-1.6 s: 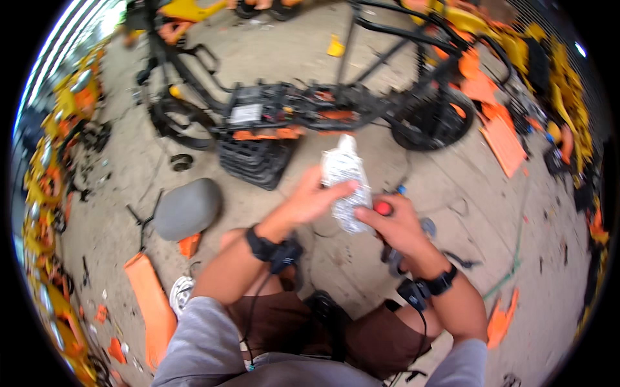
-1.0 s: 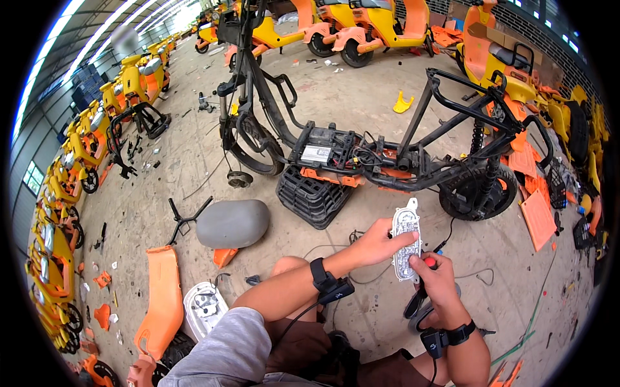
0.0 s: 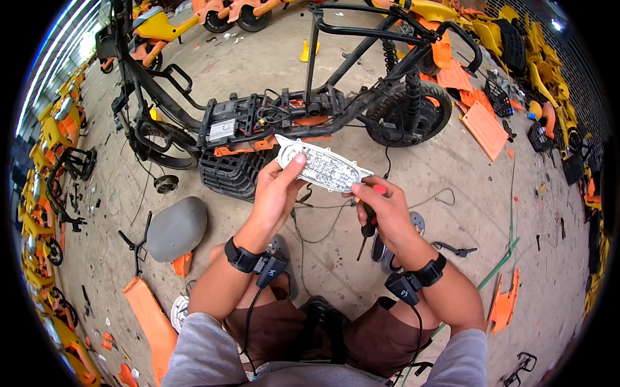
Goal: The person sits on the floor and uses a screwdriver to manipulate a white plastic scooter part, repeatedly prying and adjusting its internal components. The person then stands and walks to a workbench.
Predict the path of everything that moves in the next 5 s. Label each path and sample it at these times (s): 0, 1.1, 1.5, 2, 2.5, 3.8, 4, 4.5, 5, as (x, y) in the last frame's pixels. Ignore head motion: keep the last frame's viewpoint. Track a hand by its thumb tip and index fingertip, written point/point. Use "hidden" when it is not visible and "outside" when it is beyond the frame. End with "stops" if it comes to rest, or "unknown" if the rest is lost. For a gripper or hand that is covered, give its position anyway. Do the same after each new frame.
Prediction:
white plastic scooter lamp reflector: (324, 167) (326, 156) (316, 162) (318, 165) (335, 170) (340, 177) (347, 177) (346, 176) (323, 179)
red and black screwdriver: (371, 218) (374, 168) (366, 166) (365, 160) (384, 169) (381, 203) (387, 202) (385, 206) (370, 206)
left hand: (296, 155)/(307, 149) (295, 160)/(298, 153) (292, 166)/(290, 150) (282, 153)/(293, 157) (300, 156)/(310, 153) (327, 182)/(321, 170) (335, 184)/(328, 169) (333, 182)/(327, 165) (312, 184)/(307, 169)
right hand: (356, 185)/(350, 188) (362, 156)/(357, 154) (354, 152)/(347, 157) (351, 149)/(350, 161) (368, 159)/(366, 168) (369, 164)/(370, 177) (379, 163)/(377, 176) (373, 176)/(372, 180) (349, 177)/(356, 186)

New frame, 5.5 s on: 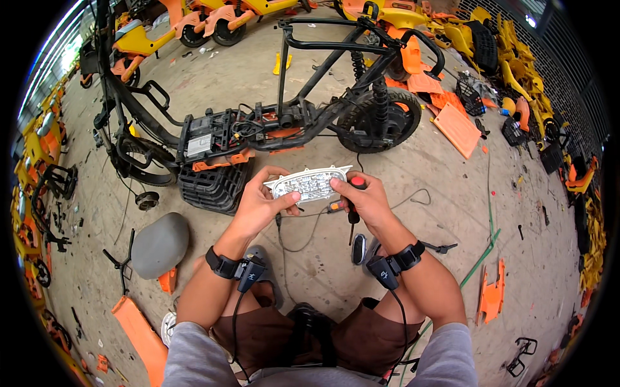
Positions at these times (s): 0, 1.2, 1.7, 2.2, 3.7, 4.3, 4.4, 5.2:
white plastic scooter lamp reflector: (309, 184) (310, 184) (310, 185) (306, 182) (310, 189) (299, 192) (290, 188) (286, 181)
red and black screwdriver: (354, 208) (353, 208) (352, 209) (351, 209) (334, 181) (356, 195) (354, 195) (319, 213)
left hand: (299, 193)/(292, 177) (297, 187)/(295, 179) (298, 188)/(294, 179) (291, 185)/(287, 176) (295, 201)/(294, 189) (297, 190)/(298, 183) (289, 184)/(289, 180) (286, 179)/(282, 170)
right hand: (333, 180)/(338, 188) (336, 177)/(339, 188) (335, 178)/(338, 188) (343, 168)/(335, 182) (318, 186)/(322, 176) (338, 176)/(335, 164) (337, 181)/(332, 166) (298, 214)/(304, 175)

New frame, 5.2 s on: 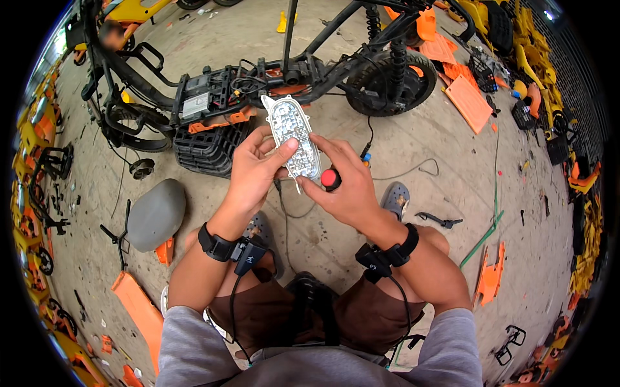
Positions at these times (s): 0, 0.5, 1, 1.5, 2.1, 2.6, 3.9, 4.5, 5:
white plastic scooter lamp reflector: (294, 141) (291, 142) (290, 141) (289, 142) (289, 141) (291, 140) (307, 150) (296, 197) (303, 196)
red and black screwdriver: (330, 180) (329, 181) (328, 180) (329, 182) (329, 179) (331, 175) (343, 160) (357, 168) (432, 104)
left hand: (293, 139)/(288, 129) (293, 141)/(287, 130) (290, 141)/(285, 132) (289, 141)/(285, 132) (289, 142)/(285, 129) (291, 142)/(287, 128) (305, 167)/(300, 151) (292, 207)/(293, 191) (296, 208)/(297, 192)
right hand: (306, 180)/(314, 135) (307, 180)/(313, 136) (305, 180)/(312, 137) (305, 182)/(312, 139) (305, 180)/(310, 139) (306, 176)/(315, 136) (324, 162)/(330, 135) (360, 155)/(375, 155) (431, 107)/(432, 105)

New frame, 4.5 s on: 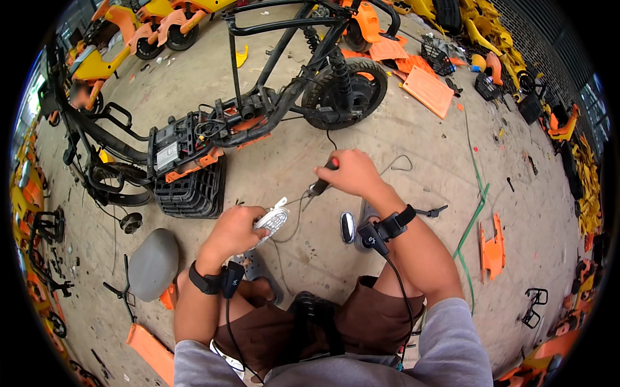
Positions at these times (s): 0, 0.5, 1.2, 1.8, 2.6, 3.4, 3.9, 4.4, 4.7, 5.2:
white plastic scooter lamp reflector: (269, 223) (275, 221) (275, 219) (274, 219) (271, 218) (267, 222) (271, 221) (281, 219) stops
red and black screwdriver: (321, 184) (378, 104) (369, 89) (367, 90) (372, 90) (361, 88) (350, 92) (357, 97) (367, 97) (339, 106)
right hand: (320, 171)/(336, 167) (376, 108)/(380, 106) (365, 104)/(373, 96) (361, 106)/(372, 97) (364, 99)/(376, 94) (356, 96)/(363, 92) (353, 99)/(361, 93) (357, 100)/(362, 97) (357, 104)/(369, 102) (338, 107)/(336, 119)

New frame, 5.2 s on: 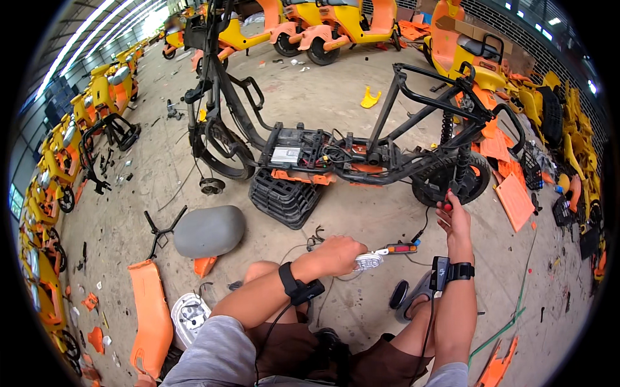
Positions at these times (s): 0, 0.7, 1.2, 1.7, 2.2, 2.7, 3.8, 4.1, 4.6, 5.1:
white plastic scooter lamp reflector: (367, 261) (373, 256) (384, 258) (380, 262) (379, 264) (384, 261) (382, 229) (383, 233) (382, 236) (383, 238)
red and black screwdriver: (451, 192) (479, 205) (398, 234) (385, 235) (383, 239) (395, 233) (415, 228) (418, 227) (416, 231) (415, 233)
left hand: (356, 267)/(360, 257) (359, 264)/(366, 254) (371, 266)/(381, 254) (370, 270)/(380, 256) (366, 270)/(378, 258) (369, 266)/(377, 255) (383, 236)/(382, 220) (383, 239)/(383, 221) (385, 240)/(385, 223) (388, 238)/(385, 226)
right hand: (451, 192)/(444, 201) (474, 196)/(471, 205) (398, 234)/(407, 226) (383, 244)/(389, 232) (381, 249)/(386, 236) (394, 236)/(398, 228) (400, 228)/(404, 224) (403, 225)/(406, 224) (398, 229)/(404, 227) (399, 230)/(403, 228)

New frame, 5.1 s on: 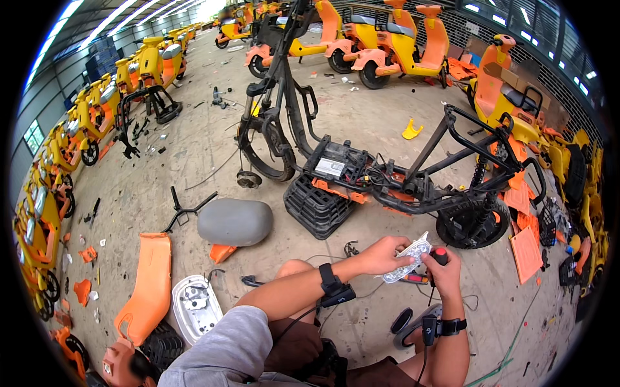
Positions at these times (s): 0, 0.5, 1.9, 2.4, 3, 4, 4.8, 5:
red and black screwdriver: (437, 261) (436, 262) (435, 263) (436, 263) (435, 264) (438, 274) stops

